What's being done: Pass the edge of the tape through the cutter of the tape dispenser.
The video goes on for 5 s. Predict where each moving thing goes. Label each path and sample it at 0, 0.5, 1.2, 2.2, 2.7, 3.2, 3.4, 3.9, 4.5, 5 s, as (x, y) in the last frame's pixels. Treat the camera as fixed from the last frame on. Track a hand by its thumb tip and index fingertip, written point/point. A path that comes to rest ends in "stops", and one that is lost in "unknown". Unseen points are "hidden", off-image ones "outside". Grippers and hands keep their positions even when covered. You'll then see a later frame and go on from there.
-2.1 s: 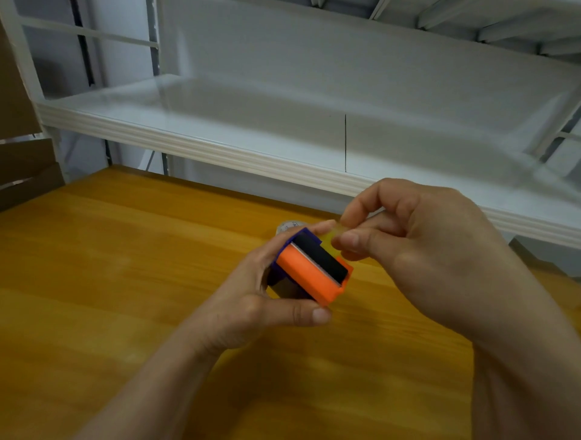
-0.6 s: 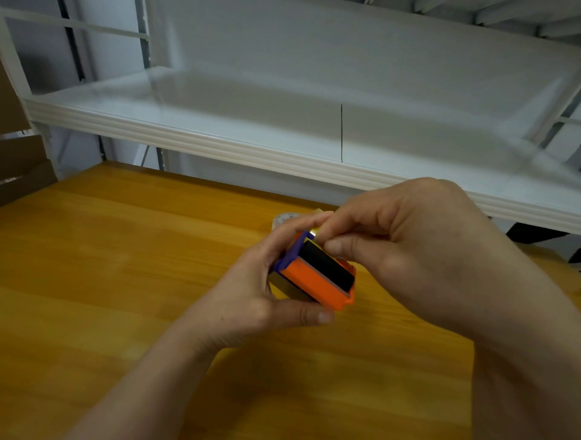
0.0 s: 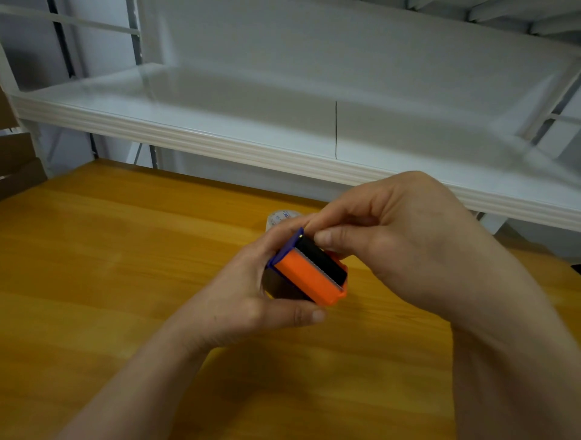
orange and blue tape dispenser with yellowish tape: (307, 269) (311, 272) (296, 258) (298, 257) (291, 251) (296, 252) stops
left hand: (325, 313)/(329, 219) (327, 318)/(334, 232) (315, 297)/(314, 211) (319, 296)/(315, 211) (315, 295)/(309, 209) (317, 293)/(313, 204) (318, 292)/(313, 205) (325, 293)/(316, 225) (334, 280)/(323, 229) (302, 224)/(322, 232)
right hand: (313, 231)/(299, 232) (309, 225)/(297, 230) (293, 214)/(276, 214) (290, 208)/(289, 227) (302, 215)/(290, 219) (303, 202)/(297, 209) (297, 205)/(290, 212) (298, 195)/(289, 208) (299, 194)/(290, 202) (292, 194)/(287, 196)

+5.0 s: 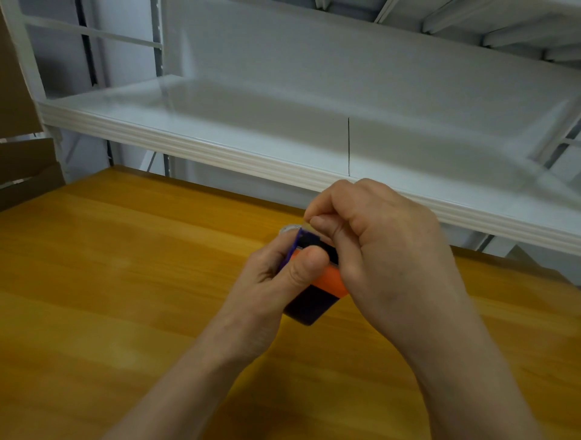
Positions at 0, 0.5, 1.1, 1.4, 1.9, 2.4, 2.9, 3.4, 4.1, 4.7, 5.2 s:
orange and blue tape dispenser with yellowish tape: (318, 276) (306, 262) (311, 265) (317, 268) (316, 272) (310, 270) (316, 271) (319, 273) (315, 272) (323, 271) (320, 270)
left hand: (327, 251)/(341, 254) (325, 247)/(332, 228) (326, 257)/(319, 218) (333, 266)/(324, 218) (329, 265)/(321, 217) (329, 258)/(330, 237) (333, 269)/(328, 233) (328, 266)/(335, 227) (327, 262)/(326, 237) (335, 267)/(340, 251) (338, 262)/(329, 217)
right hand: (314, 216)/(309, 218) (318, 221)/(310, 213) (331, 235)/(301, 221) (332, 243)/(307, 231) (336, 241)/(320, 238) (321, 227)/(302, 233) (338, 220)/(314, 225) (340, 229)/(327, 224) (341, 236)/(320, 232) (342, 224)/(331, 227) (338, 223)/(328, 230)

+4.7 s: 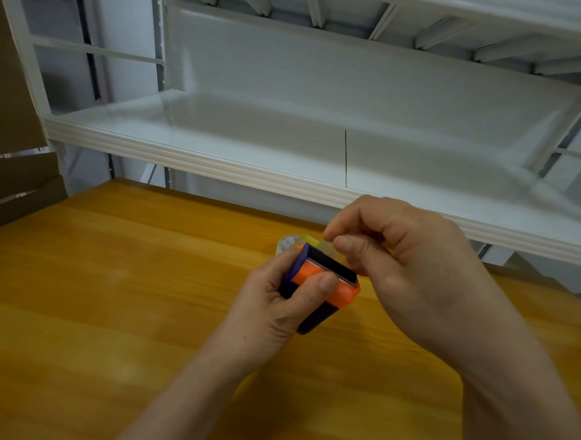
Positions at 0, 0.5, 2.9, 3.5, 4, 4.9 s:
orange and blue tape dispenser with yellowish tape: (320, 283) (317, 282) (276, 256) (295, 255) (304, 241) (333, 259)
left hand: (331, 280)/(337, 263) (334, 274)/(325, 230) (268, 238)/(287, 218) (291, 243)/(297, 214) (327, 290)/(282, 199) (238, 251)/(242, 218)
right hand: (337, 238)/(326, 241) (333, 236)/(324, 243) (296, 269)/(291, 246) (285, 309)/(297, 237) (298, 284)/(289, 251) (347, 298)/(353, 280)

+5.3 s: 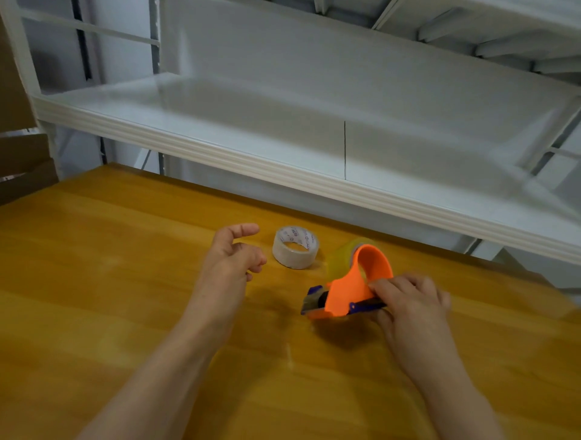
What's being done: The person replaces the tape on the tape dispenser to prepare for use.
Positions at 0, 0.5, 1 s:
left hand: (263, 253)/(262, 227) (269, 270)/(270, 243) (268, 279)/(267, 253)
right hand: (376, 327)/(369, 298) (362, 321)/(362, 286) (359, 307)/(363, 269)

